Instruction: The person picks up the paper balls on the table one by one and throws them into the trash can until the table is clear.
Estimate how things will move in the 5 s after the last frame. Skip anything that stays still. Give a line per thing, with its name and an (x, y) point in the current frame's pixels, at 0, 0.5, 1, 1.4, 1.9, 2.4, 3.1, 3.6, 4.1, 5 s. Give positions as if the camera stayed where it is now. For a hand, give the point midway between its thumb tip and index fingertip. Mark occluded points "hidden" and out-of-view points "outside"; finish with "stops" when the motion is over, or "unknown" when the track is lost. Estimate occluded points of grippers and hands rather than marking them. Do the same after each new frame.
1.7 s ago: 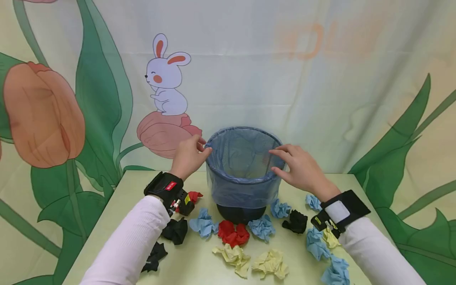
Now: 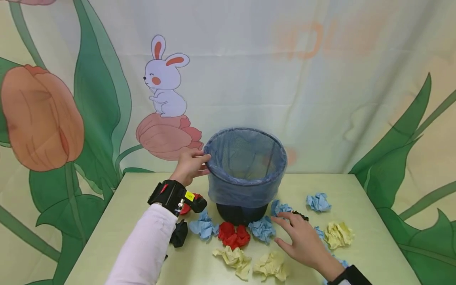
crumpled yellow paper ball: (271, 266) (271, 266) (271, 266) (259, 267) (261, 266) (264, 265) (260, 250) (252, 239) (244, 227) (235, 203)
right hand: (263, 220) (253, 238) (246, 251) (245, 254) (250, 256) (253, 254) (252, 238) (246, 227) (239, 215) (231, 194)

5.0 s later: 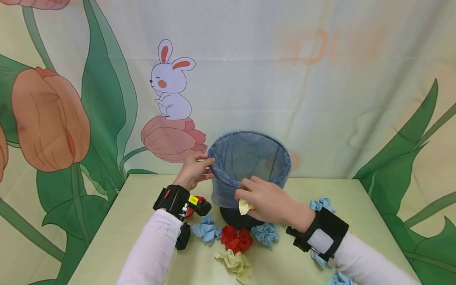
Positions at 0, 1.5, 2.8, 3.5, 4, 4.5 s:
crumpled yellow paper ball: (245, 207) (248, 161) (259, 166) hidden hidden hidden
right hand: (235, 197) (239, 161) (239, 155) (244, 167) (239, 183) (240, 210)

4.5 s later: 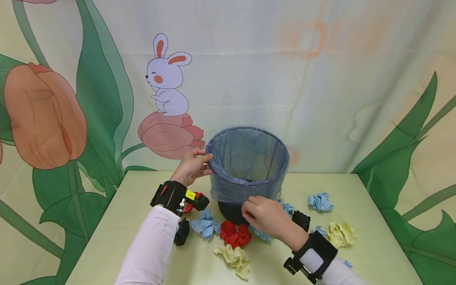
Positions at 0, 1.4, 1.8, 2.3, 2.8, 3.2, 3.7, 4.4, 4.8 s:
crumpled light blue paper ball: (261, 234) (261, 234) (261, 231) (263, 231) (262, 231) (261, 231) (260, 232) (255, 237) (250, 235)
right hand: (238, 206) (247, 222) (248, 223) (249, 222) (249, 221) (249, 221) (248, 223) (243, 227) (238, 227)

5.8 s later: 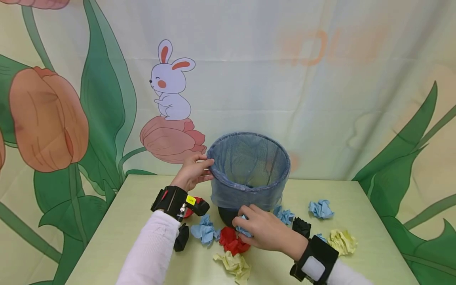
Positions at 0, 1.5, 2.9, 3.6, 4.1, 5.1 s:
crumpled light blue paper ball: (243, 228) (242, 184) (254, 156) hidden hidden hidden
right hand: (231, 221) (229, 181) (240, 155) (243, 154) (246, 158) (262, 176)

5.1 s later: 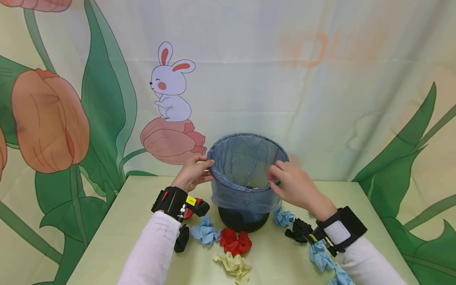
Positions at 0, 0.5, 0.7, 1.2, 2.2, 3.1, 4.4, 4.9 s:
crumpled light blue paper ball: (341, 278) (341, 278) (341, 278) hidden hidden outside (330, 262) (315, 247)
right hand: (262, 177) (269, 193) (273, 200) (289, 213) (305, 256) (309, 263) (310, 248) (298, 235)

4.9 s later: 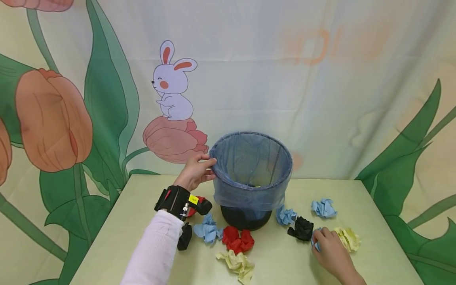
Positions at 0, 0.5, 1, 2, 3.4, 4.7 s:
crumpled light blue paper ball: (317, 245) (305, 222) (305, 201) (303, 165) (284, 143) (260, 184)
right hand: (300, 233) (290, 212) (290, 193) (288, 163) (271, 143) (247, 146)

